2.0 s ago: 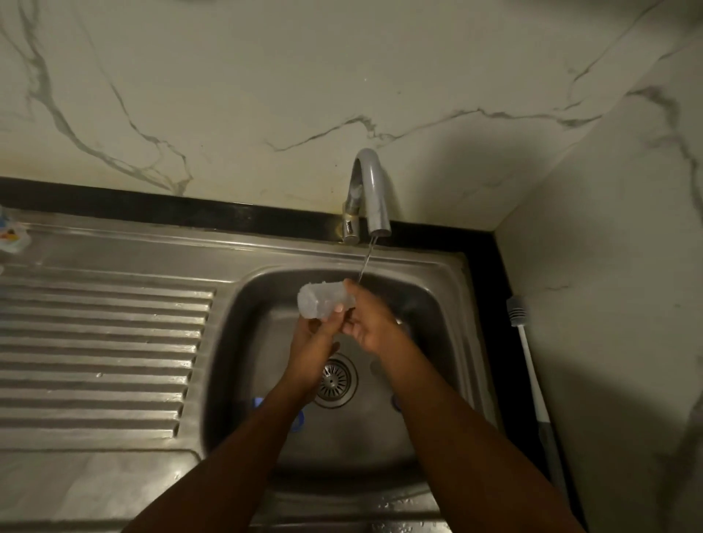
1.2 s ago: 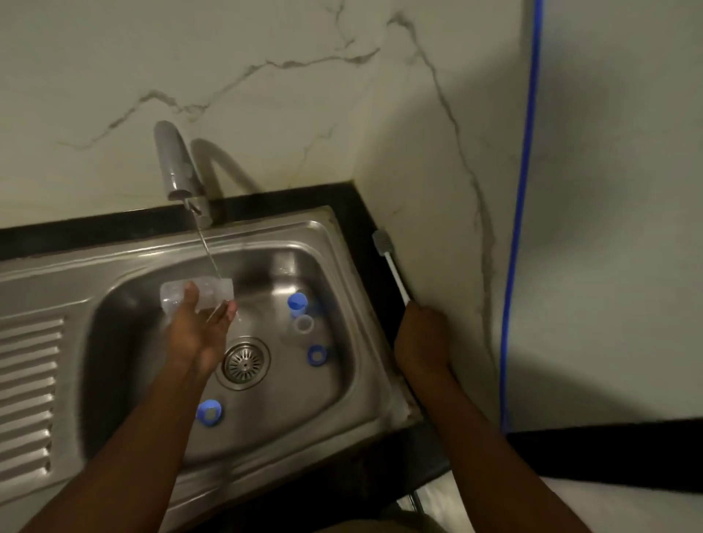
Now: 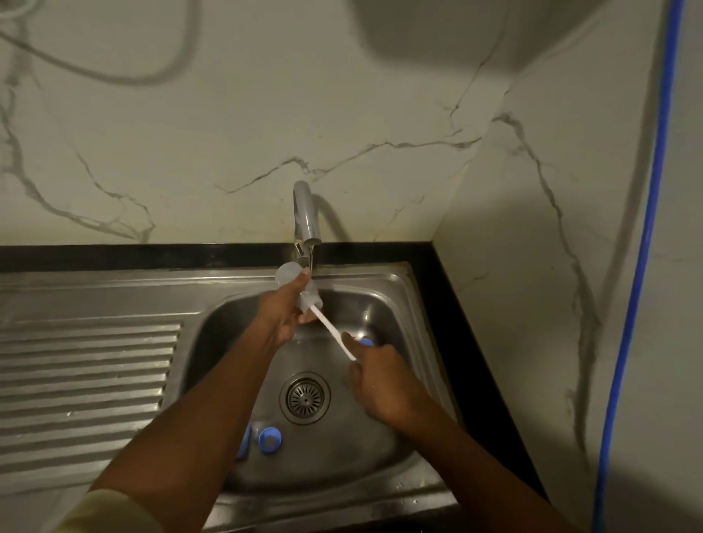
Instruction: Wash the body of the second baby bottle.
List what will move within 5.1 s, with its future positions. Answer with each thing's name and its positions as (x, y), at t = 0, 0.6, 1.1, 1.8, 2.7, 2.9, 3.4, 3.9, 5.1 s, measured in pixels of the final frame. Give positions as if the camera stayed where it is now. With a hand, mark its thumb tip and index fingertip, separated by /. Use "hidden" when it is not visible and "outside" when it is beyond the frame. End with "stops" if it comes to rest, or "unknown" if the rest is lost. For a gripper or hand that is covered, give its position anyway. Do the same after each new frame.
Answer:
clear plastic baby bottle body: (299, 286) (309, 268) (298, 272) (292, 278) (299, 274) (278, 282) (280, 268) (290, 272) (288, 277)
white and grey bottle brush: (349, 354) (345, 339) (333, 332) (344, 344) (349, 344) (334, 342) (347, 342) (350, 352) (357, 359)
left hand: (311, 273)/(307, 284) (295, 245)/(316, 257) (291, 255)/(302, 264) (306, 260)/(306, 265) (317, 260)/(312, 270) (293, 265)/(300, 269) (287, 248)/(303, 257) (293, 252)/(303, 258) (291, 260)/(300, 266)
right hand: (357, 363)/(342, 336) (342, 340)/(333, 312) (336, 333)/(327, 316) (338, 351)/(322, 326) (351, 343)/(341, 314) (333, 341)/(327, 345) (353, 345)/(340, 347) (352, 364)/(344, 356) (360, 371)/(348, 350)

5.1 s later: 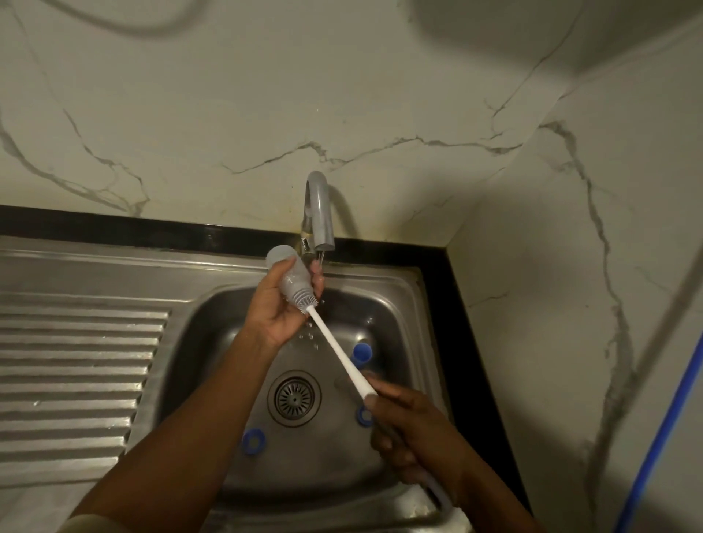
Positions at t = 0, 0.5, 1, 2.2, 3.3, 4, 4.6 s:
clear plastic baby bottle body: (292, 277) (314, 290) (297, 319) (300, 306) (303, 306) (307, 301) (300, 298)
white and grey bottle brush: (362, 386) (387, 385) (398, 398) (339, 388) (338, 372) (331, 379) (323, 370)
left hand: (298, 260)/(306, 264) (310, 328)/(310, 274) (313, 287)/(303, 288) (291, 271)/(309, 277) (292, 261)/(302, 280) (299, 263)/(314, 268) (280, 255)/(303, 268)
right hand: (365, 400)/(352, 373) (391, 393)/(372, 376) (399, 401)/(379, 383) (335, 372)/(323, 380) (331, 357)/(317, 364) (327, 363)/(308, 368) (320, 354)/(298, 350)

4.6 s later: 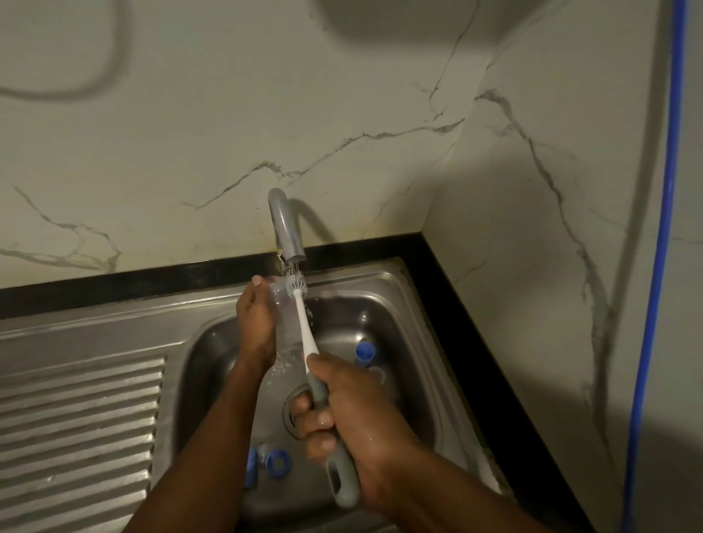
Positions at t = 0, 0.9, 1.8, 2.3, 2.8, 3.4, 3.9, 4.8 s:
clear plastic baby bottle body: (287, 313) (291, 319) (291, 309) (296, 322) (292, 321) (306, 334) (314, 343) (311, 321)
white and grey bottle brush: (315, 377) (318, 392) (325, 379) (331, 371) (329, 378) (355, 382) (496, 377) (473, 358)
left hand: (258, 277)/(283, 284) (262, 264)/(285, 282) (275, 277)/(291, 281) (285, 281)/(298, 288) (280, 276)/(290, 284) (303, 290)/(311, 292) (314, 303)/(314, 303) (292, 303)/(309, 303)
right hand: (309, 362)/(288, 363) (312, 374)/(297, 384) (316, 363)/(296, 369) (322, 357)/(302, 368) (322, 361)/(298, 364) (350, 375)/(335, 363) (494, 380)/(499, 362) (301, 338)/(312, 302)

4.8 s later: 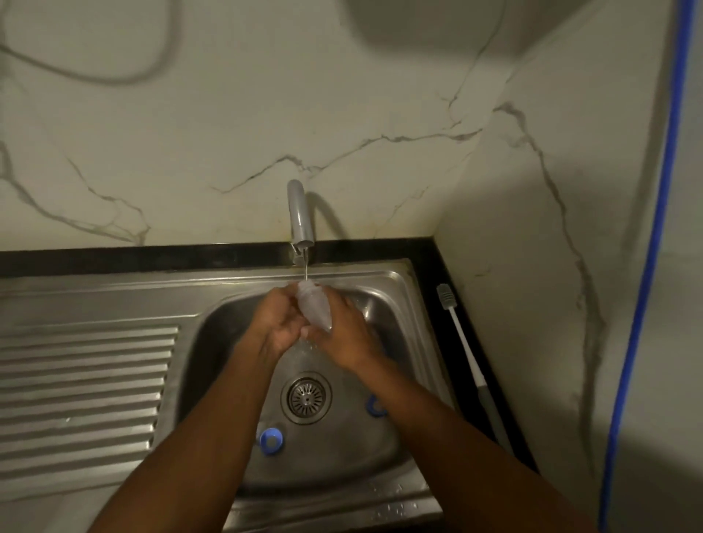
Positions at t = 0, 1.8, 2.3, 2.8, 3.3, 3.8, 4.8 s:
clear plastic baby bottle body: (314, 306) (319, 328) (329, 327) (297, 287) (162, 256) (118, 422) outside
left hand: (298, 288)/(314, 290) (307, 311)/(313, 309) (336, 348)/(311, 292) (350, 325)/(268, 237) (181, 269)/(163, 198) (148, 362)/(170, 373) outside
right hand: (302, 319)/(317, 287) (303, 301)/(302, 332) (320, 303)/(314, 259) (288, 250)/(308, 176) (218, 236)/(208, 194) (144, 376)/(188, 371) outside/(11, 275)

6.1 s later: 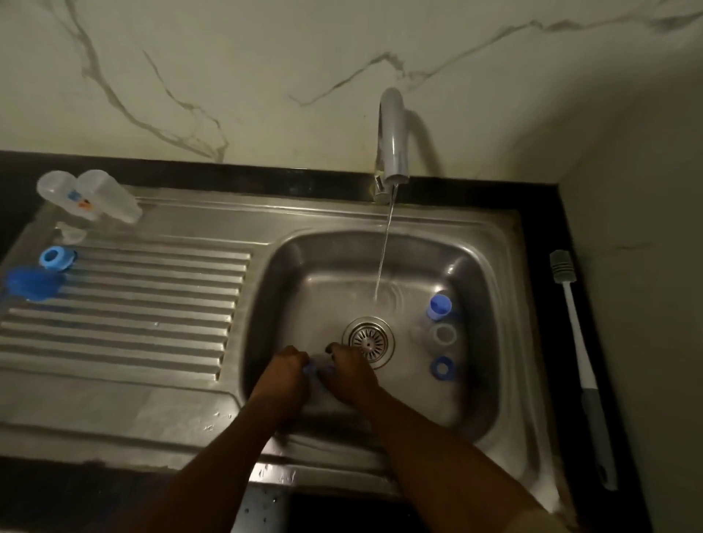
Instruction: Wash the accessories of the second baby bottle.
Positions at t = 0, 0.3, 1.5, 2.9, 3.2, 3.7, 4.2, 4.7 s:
white and grey bottle brush: (585, 368) (585, 368) (585, 368) hidden (468, 393) (462, 366) (439, 355) (452, 366)
blue bottle collar ring: (316, 369) (313, 363) (328, 381) stops
clear silicone bottle nipple: (322, 360) (332, 345) (383, 264) (374, 241) (383, 233) (389, 225) hidden hidden
left hand: (303, 370)/(306, 371) (307, 364)/(310, 369) (377, 253)/(381, 253) (379, 225)/(394, 223) (380, 222)/(401, 219) (388, 209)/(403, 209) (392, 217)/(404, 217) (398, 218)/(405, 217)
right hand: (321, 369)/(330, 354) (319, 349)/(321, 352) (478, 281)/(468, 284) unknown

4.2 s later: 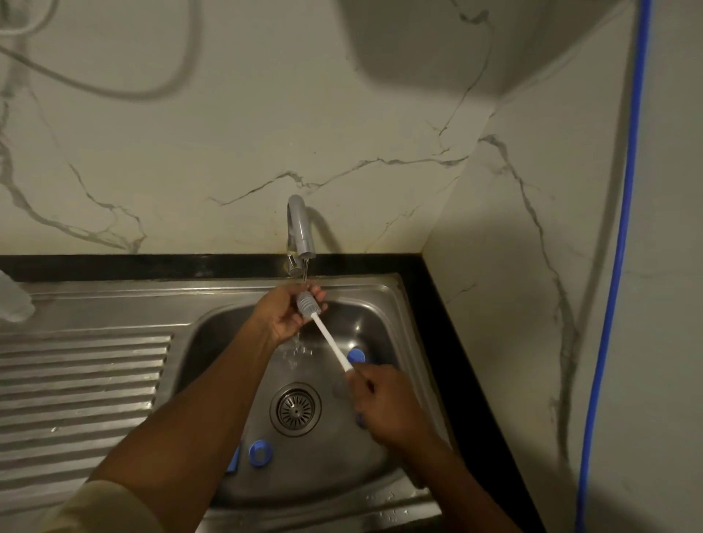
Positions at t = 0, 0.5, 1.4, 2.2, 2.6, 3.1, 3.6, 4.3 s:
white and grey bottle brush: (354, 377) (364, 385) (370, 397) (352, 392) (347, 382) (330, 391) (324, 371) (335, 386)
clear silicone bottle nipple: hidden hidden hidden (306, 302) (315, 317) (298, 295) (300, 297) (304, 298)
left hand: (306, 285)/(315, 285) (310, 285)/(316, 285) (314, 282)/(319, 283) (311, 306)/(315, 291) (315, 313)/(322, 306) (299, 291)/(308, 290) (294, 286)/(305, 285) (307, 293)/(312, 289)
right hand: (354, 371)/(345, 386) (357, 380)/(352, 381) (356, 389)/(353, 404) (339, 370)/(331, 382) (339, 363)/(327, 379) (323, 382)/(315, 405) (321, 360)/(307, 380) (328, 372)/(317, 391)

